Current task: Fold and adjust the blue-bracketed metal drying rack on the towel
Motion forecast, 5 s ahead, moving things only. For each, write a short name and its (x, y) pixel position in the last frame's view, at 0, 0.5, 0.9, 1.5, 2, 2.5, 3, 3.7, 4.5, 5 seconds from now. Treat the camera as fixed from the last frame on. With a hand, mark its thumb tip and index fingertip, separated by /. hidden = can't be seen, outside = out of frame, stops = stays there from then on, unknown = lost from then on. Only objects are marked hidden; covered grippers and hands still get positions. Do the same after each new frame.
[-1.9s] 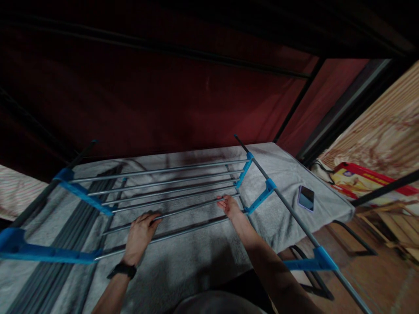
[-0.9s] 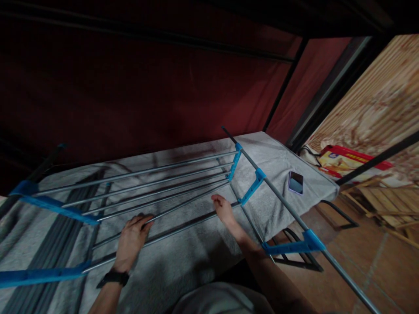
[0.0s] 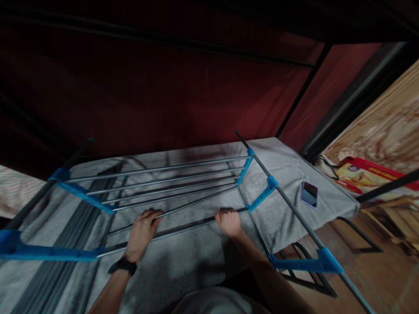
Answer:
gray metal rod: (190, 203) (186, 208) (185, 211) (184, 212) (185, 209) (186, 208) (186, 208) (186, 208) (185, 209) (187, 212)
right hand: (213, 213)/(220, 220) (217, 213)/(220, 221) (218, 214)/(222, 221) (219, 215)/(222, 221) (219, 212)/(220, 219) (218, 212)/(219, 218) (218, 212)/(219, 218) (218, 212)/(219, 218) (219, 213)/(221, 202) (219, 214)/(219, 203)

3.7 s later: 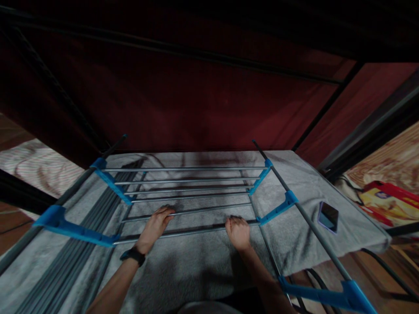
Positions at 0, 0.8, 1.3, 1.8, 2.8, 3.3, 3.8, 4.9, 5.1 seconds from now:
right hand: (228, 219)/(228, 226) (229, 220)/(232, 209) (229, 221)/(229, 210) (230, 221)/(229, 210) (232, 215)/(229, 204) (231, 215)/(229, 204) stops

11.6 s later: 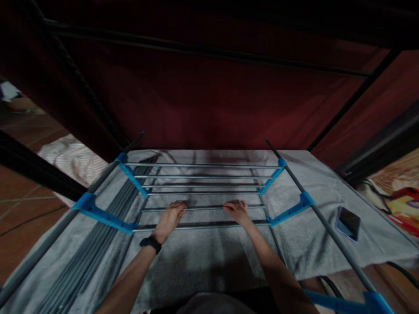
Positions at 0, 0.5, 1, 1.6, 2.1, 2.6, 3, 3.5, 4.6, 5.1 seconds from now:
gray metal rod: (206, 208) (205, 208) (206, 207) (206, 207) (205, 206) (205, 206) (205, 206) (204, 204) (211, 215) (212, 216)
left hand: (184, 211)/(187, 211) (184, 211)/(188, 211) (184, 210)/(187, 209) (185, 209)/(186, 208) (185, 209)/(186, 207) (184, 209)/(185, 207) (184, 209)/(185, 207) (184, 209)/(185, 204) (189, 227)/(189, 221) (189, 229)/(189, 224)

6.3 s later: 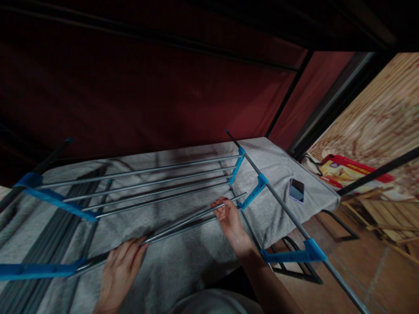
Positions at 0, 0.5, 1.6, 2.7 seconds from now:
gray metal rod: (181, 224) (180, 229) (176, 232) (150, 247)
left hand: (143, 251)/(147, 241) (142, 253)/(148, 245) (142, 248)/(146, 241) (5, 272)/(51, 261)

